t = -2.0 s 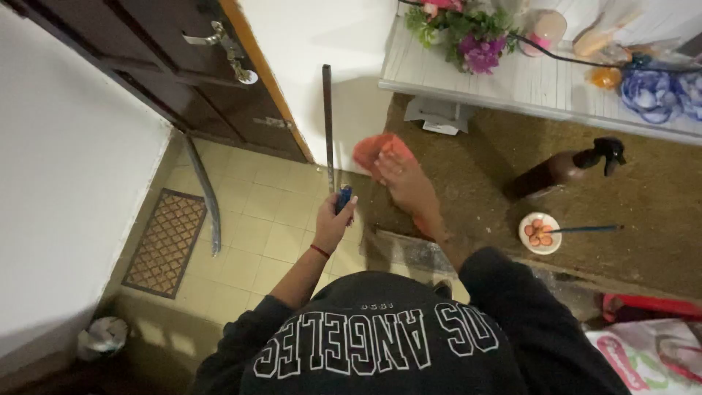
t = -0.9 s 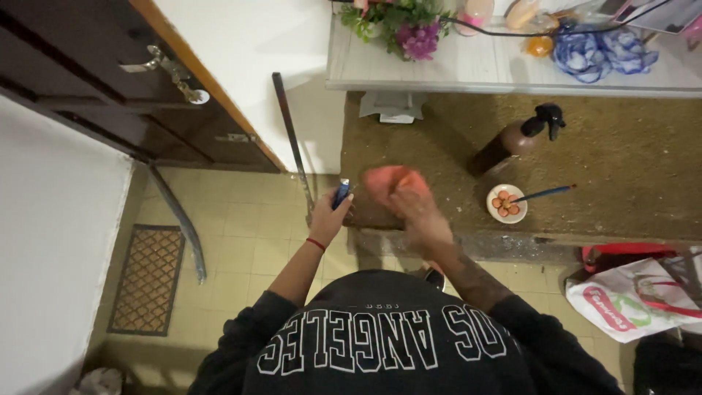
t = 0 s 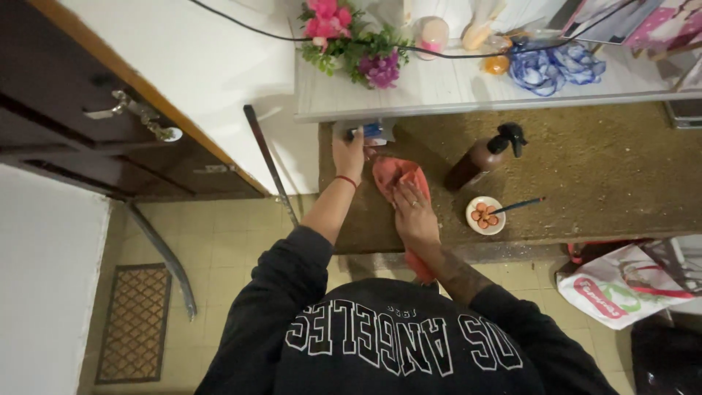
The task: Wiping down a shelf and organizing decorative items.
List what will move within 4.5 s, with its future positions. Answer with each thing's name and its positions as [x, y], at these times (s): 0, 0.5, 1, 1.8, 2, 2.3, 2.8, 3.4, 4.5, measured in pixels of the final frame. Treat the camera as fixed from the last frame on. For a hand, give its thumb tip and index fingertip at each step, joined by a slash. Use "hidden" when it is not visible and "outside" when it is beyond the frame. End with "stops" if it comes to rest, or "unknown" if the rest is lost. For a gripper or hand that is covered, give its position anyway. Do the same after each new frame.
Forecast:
orange cleaning cloth: [401, 184] [399, 185] [398, 184] [378, 193] [376, 198] [377, 205] [391, 215] [415, 264] [541, 184]
blue lighter: [367, 131] [363, 129] [354, 126] [346, 125] stops
brown spray bottle: [482, 158] [482, 158] [482, 158] [482, 158] [479, 151] [471, 152] [363, 159] [325, 171] [325, 171]
flower-patterned incense holder with stick: [485, 215] [485, 215] [485, 215] [485, 215] [485, 215] [485, 215] [485, 215] [485, 215] [514, 210]
left hand: [358, 124]/[359, 127] [360, 125]/[361, 138] [367, 132]/[364, 141] [450, 181]/[439, 145] [462, 182]/[451, 147] [469, 180]/[452, 146] [381, 173]/[352, 154] [376, 208]/[364, 201] [483, 240]/[478, 187]
right hand: [395, 203]/[393, 188] [392, 203]/[390, 190] [391, 203]/[389, 189] [383, 223]/[384, 218] [389, 231]/[392, 228] [387, 239]/[384, 231] [397, 235]/[387, 226] [445, 261]/[435, 250] [520, 201]/[522, 176]

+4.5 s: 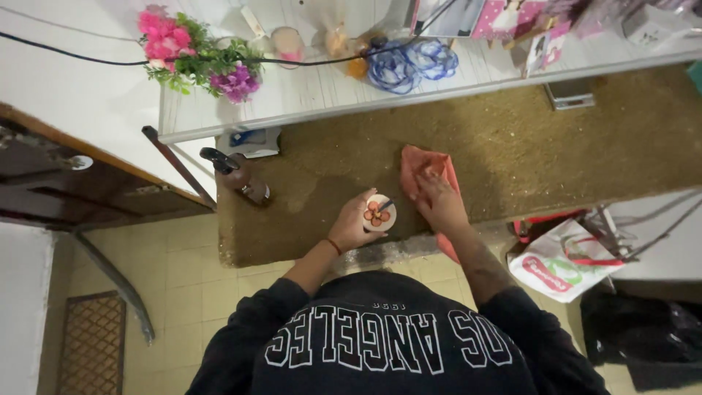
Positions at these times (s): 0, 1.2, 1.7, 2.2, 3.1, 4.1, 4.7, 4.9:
orange cleaning cloth: [431, 181] [373, 150] [324, 145] [320, 156] [447, 260] [521, 218] [575, 198] [592, 192]
flower-patterned incense holder with stick: [377, 213] [270, 195] [251, 206] [265, 196] [382, 204] [525, 212] [565, 183] [577, 184]
left hand: [385, 240]/[375, 190] [305, 218]/[273, 186] [296, 227]/[266, 193] [305, 224]/[282, 180] [383, 231]/[378, 181] [486, 233]/[484, 184] [515, 216]/[526, 168] [524, 216]/[536, 170]
right hand: [416, 199]/[415, 175] [329, 105]/[342, 89] [285, 136]/[287, 130] [306, 187]/[292, 166] [457, 260]/[447, 244] [497, 220]/[501, 203] [562, 205]/[575, 190] [572, 203]/[588, 188]

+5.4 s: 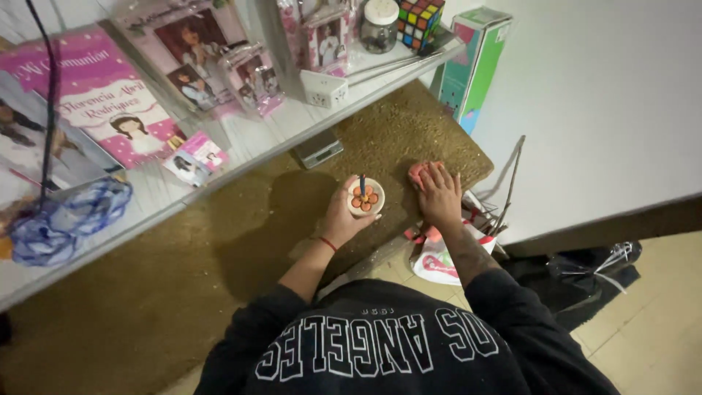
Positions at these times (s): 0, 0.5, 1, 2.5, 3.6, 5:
orange cleaning cloth: [422, 176] [464, 170] [474, 170] [480, 168] [478, 173] [279, 254]
flower-patterned incense holder with stick: [365, 197] [416, 183] [443, 155] [452, 146] [445, 150] [369, 140]
left hand: [377, 221]/[357, 179] [419, 204]/[402, 164] [444, 177]/[427, 139] [449, 169]/[434, 134] [438, 175]/[418, 137] [221, 348]/[222, 346]
right hand: [420, 192]/[419, 171] [457, 185]/[459, 166] [464, 183]/[468, 166] [468, 182]/[471, 167] [465, 188]/[466, 173] [280, 247]/[268, 237]

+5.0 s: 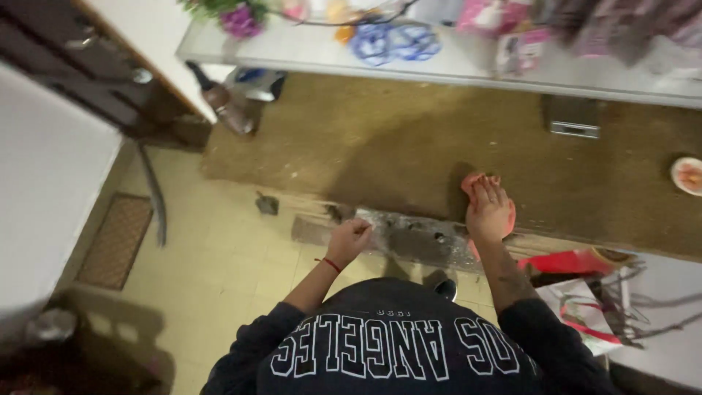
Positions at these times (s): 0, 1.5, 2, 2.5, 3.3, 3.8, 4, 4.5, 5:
orange cleaning cloth: [488, 203] [382, 170] stops
purple flowers in white pot: [239, 16] [239, 16] [239, 16] [239, 16] [239, 16] [234, 27] [244, 34] [247, 36] [245, 29]
black electrical cable: hidden [263, 20] [263, 20] [263, 20] outside outside outside outside outside
left hand: [371, 231]/[370, 229] [148, 99]/[148, 98] [215, 52]/[213, 41] [221, 29]/[199, 20] [213, 32]/[205, 21] [235, 55]/[215, 24] [247, 60]/[233, 35] [244, 62]/[232, 38] [238, 59]/[236, 32]
right hand: [473, 199]/[474, 184] [249, 68]/[254, 45] [257, 46]/[256, 25] [264, 20]/outside outside [206, 13]/outside [218, 44]/outside [232, 57]/outside [229, 49]/outside

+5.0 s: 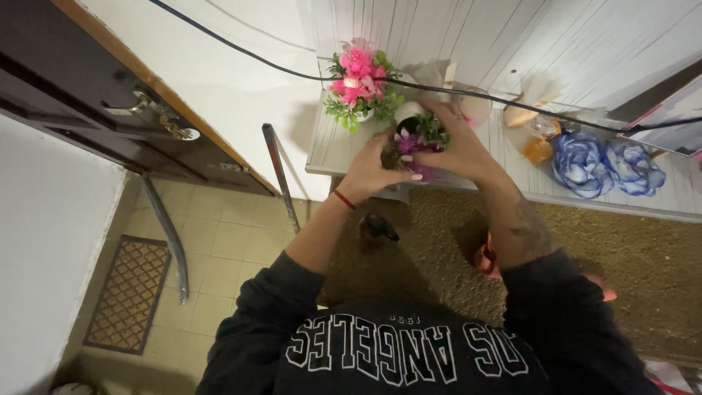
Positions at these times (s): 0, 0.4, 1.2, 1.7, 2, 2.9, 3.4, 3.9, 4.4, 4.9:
purple flowers in white pot: [419, 134] [433, 138] [532, 218] [610, 258] [676, 277] [636, 279] [627, 274] [664, 285] stops
left hand: [420, 174]/[400, 133] [426, 171]/[401, 123] [483, 228]/[487, 181] [578, 284]/[566, 238] [635, 299]/[600, 268] [594, 279]/[592, 254] [589, 275]/[597, 248] [607, 263]/[610, 244] [435, 209]/[435, 207] [373, 154]/[343, 119]
right hand: [409, 163]/[417, 99] [426, 146]/[436, 101] [501, 197]/[492, 184] [651, 231]/[604, 236] outside/[676, 268] [693, 283]/[662, 278] outside/[683, 283] outside [496, 191]/[495, 185] [406, 144]/[412, 122]

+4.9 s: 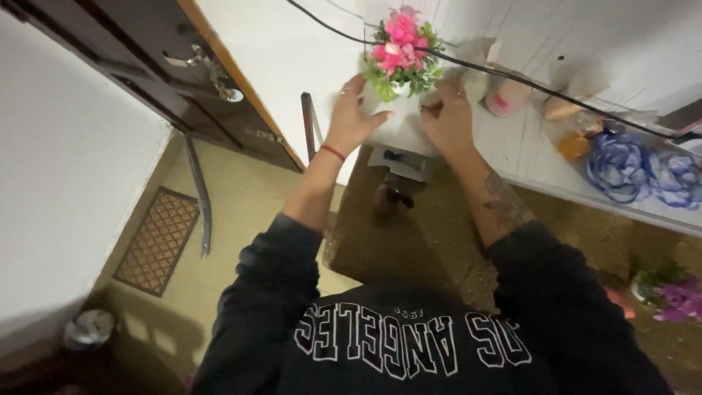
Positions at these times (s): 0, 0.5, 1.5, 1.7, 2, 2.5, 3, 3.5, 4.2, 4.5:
pink flowers in white pot: [401, 55] [404, 54] [399, 61] [401, 64] [384, 81] [354, 67] [359, 49] [397, 69] [584, 232] [609, 254]
small white cap: hidden hidden hidden hidden hidden hidden [429, 91] [455, 123] [572, 255] [625, 315]
black electrical cable: [483, 69] [483, 69] [476, 67] [480, 55] [478, 33] [482, 90] stops
left hand: [389, 115]/[363, 75] [410, 90]/[387, 53] [396, 104]/[389, 73] [396, 106]/[392, 79] [374, 125]/[380, 98] [333, 115]/[356, 82] [315, 67]/[371, 57] [364, 101]/[397, 74] [507, 253]/[528, 228] [558, 277]/[581, 252]
right hand: [423, 108]/[433, 86] [416, 99]/[419, 82] [434, 94]/[448, 64] [450, 79]/[453, 53] [479, 30]/[455, 46] [427, 97]/[429, 68] [428, 100]/[430, 91] [470, 115]/[465, 123] [546, 240]/[553, 237] [626, 324]/[633, 317]

